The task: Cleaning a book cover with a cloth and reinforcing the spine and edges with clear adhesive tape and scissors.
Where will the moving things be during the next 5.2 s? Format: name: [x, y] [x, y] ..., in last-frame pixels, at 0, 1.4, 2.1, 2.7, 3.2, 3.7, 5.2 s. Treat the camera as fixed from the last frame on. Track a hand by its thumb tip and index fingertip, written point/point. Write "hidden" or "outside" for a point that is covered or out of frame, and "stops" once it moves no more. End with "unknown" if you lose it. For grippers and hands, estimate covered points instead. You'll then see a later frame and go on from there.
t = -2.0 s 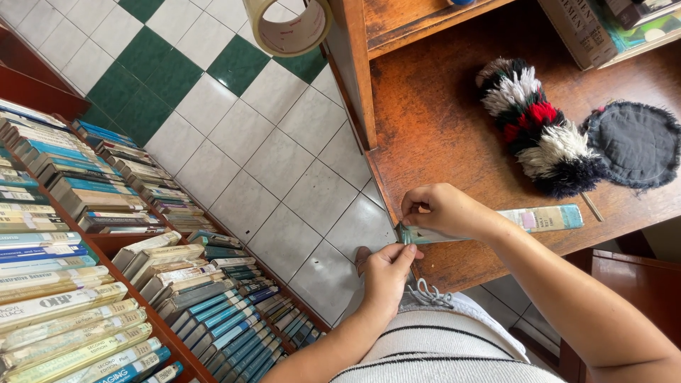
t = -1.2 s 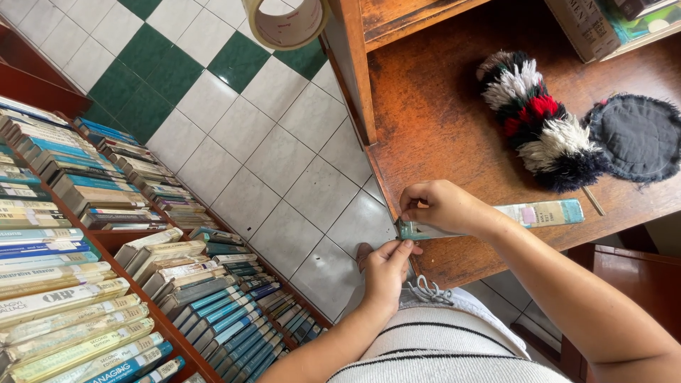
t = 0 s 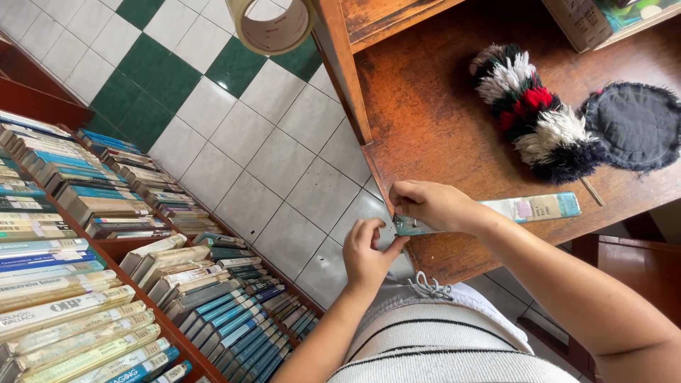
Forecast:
blue hardcover book: [493, 210] [492, 205] [494, 208] [489, 214] [451, 219] [410, 224] [461, 217]
left hand: [407, 236]/[383, 226] [408, 235]/[406, 199] [413, 231]/[413, 208] [409, 229]/[404, 201] [400, 223]/[407, 214] [402, 229]/[410, 223] [387, 240]/[402, 239]
right hand: [394, 210]/[399, 206] [419, 231]/[419, 221] [421, 224]/[416, 199] [411, 238]/[401, 225] [415, 208]/[408, 202] unknown

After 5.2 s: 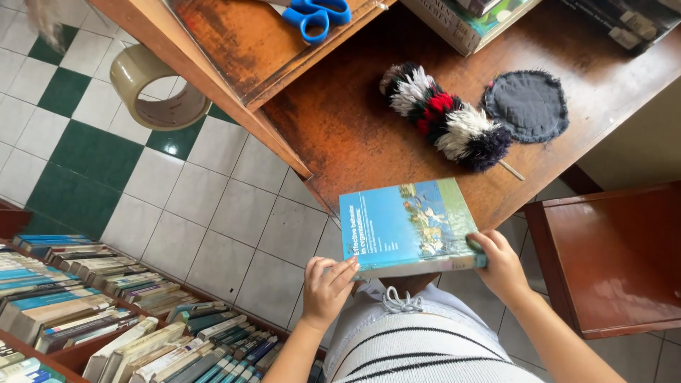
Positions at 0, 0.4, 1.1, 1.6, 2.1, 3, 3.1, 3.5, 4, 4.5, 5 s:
left hand: [347, 268]/[357, 264] [363, 268]/[368, 267] [362, 272]/[370, 267] [362, 273]/[371, 267] [363, 273]/[371, 270] [362, 278]/[348, 265] [362, 279]/[349, 266] [356, 279]/[350, 272] [354, 279]/[349, 272] [356, 281]/[350, 274] [355, 281]/[350, 280]
right hand: [474, 262]/[468, 235] [448, 266]/[463, 228] [462, 248]/[468, 221] [459, 257]/[468, 221] [464, 253]/[468, 222] [463, 256]/[473, 232] [466, 256]/[473, 235] [476, 261]/[475, 248] [476, 260]/[475, 252] [471, 248]/[472, 231] [470, 244]/[476, 235]

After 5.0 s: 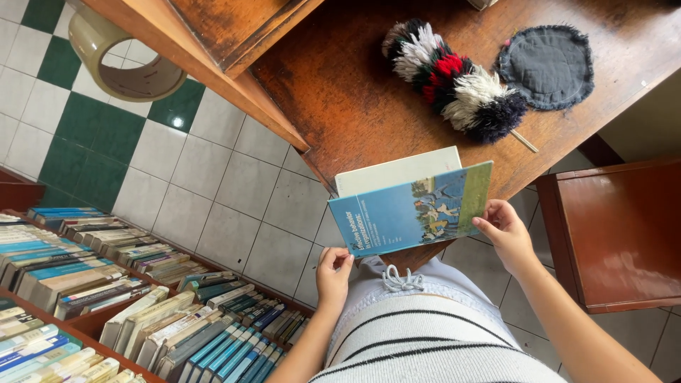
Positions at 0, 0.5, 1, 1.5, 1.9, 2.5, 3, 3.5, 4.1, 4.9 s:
blue hardcover book: [408, 204] [408, 218] [403, 200] [407, 201] stops
round dark gray cloth: [546, 67] [546, 67] [546, 67] [471, 121] [362, 183] [441, 188] [419, 176] [422, 174] [387, 188] [389, 216]
left hand: [352, 257]/[348, 256] [341, 254]/[346, 252] [351, 247]/[347, 237] [355, 245]/[360, 248] [356, 246]/[361, 246] [362, 248]/[365, 245] stops
right hand: [472, 220]/[479, 211] [485, 240]/[480, 232] [558, 97]/[546, 81] [484, 150]/[483, 125] [342, 209]/[328, 182] [412, 197]/[407, 165] [395, 185]/[395, 151] [396, 180]/[402, 148] [365, 198]/[362, 162] [366, 242]/[357, 211]

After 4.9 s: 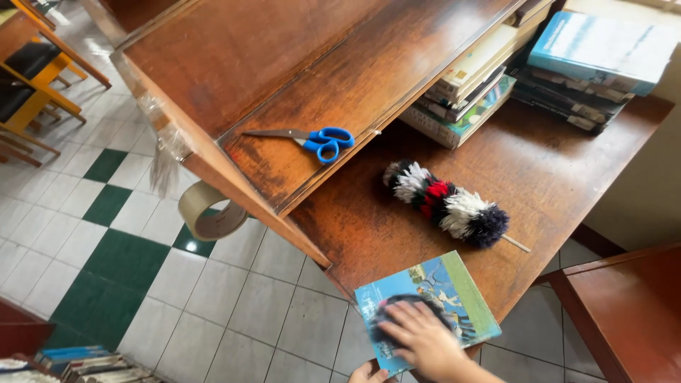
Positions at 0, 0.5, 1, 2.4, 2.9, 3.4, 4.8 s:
blue hardcover book: [428, 310] [427, 309] [426, 308] [453, 354] [444, 348] [444, 347] [435, 340]
round dark gray cloth: [410, 324] [388, 332] [390, 316] [420, 298] [397, 305] [411, 308] [402, 333]
right hand: [392, 355]/[379, 321] [374, 365]/[357, 343] [380, 349]/[360, 322] [405, 301]/[389, 281] [384, 314]/[363, 297] [404, 321]/[382, 300] [394, 351]/[367, 330]

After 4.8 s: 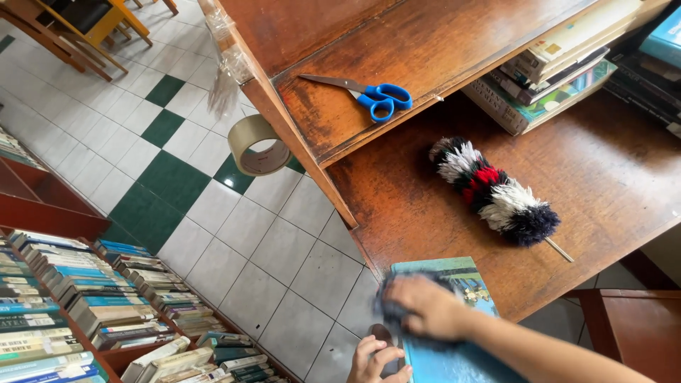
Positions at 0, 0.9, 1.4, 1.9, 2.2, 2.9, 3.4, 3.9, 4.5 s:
blue hardcover book: [452, 324] [459, 329] [483, 323] [477, 288] [449, 268] [439, 268] [443, 275] [444, 267] [418, 290]
round dark gray cloth: [418, 309] [471, 290] [535, 344] [521, 271] [495, 262] [476, 258] [518, 311] [512, 317] [398, 348]
left hand: [407, 366]/[411, 371] [401, 378]/[409, 367] [452, 358]/[455, 339] [450, 319]/[432, 278] [434, 294]/[408, 261] [423, 269]/[390, 251] [394, 268]/[374, 245] [397, 292]/[397, 285] [338, 318]/[332, 316]
right hand: [406, 323]/[384, 297] [458, 278]/[456, 253] [537, 341]/[498, 316] [556, 285]/[517, 246] [498, 246]/[492, 231] [476, 236]/[477, 219] [519, 288]/[520, 275] [506, 296]/[509, 278] [390, 369]/[372, 335]

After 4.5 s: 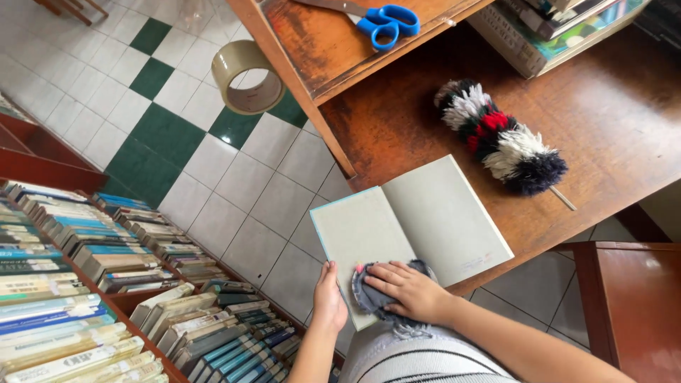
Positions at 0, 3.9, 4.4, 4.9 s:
round dark gray cloth: [390, 290] [346, 246] [388, 277] [390, 272]
left hand: [333, 263]/[327, 261] [314, 260]/[352, 254] [319, 256]/[355, 255] [340, 257]/[363, 256]
right hand: [383, 309]/[366, 278] [336, 263]/[320, 238] [382, 303]/[365, 278] [380, 292]/[365, 266]

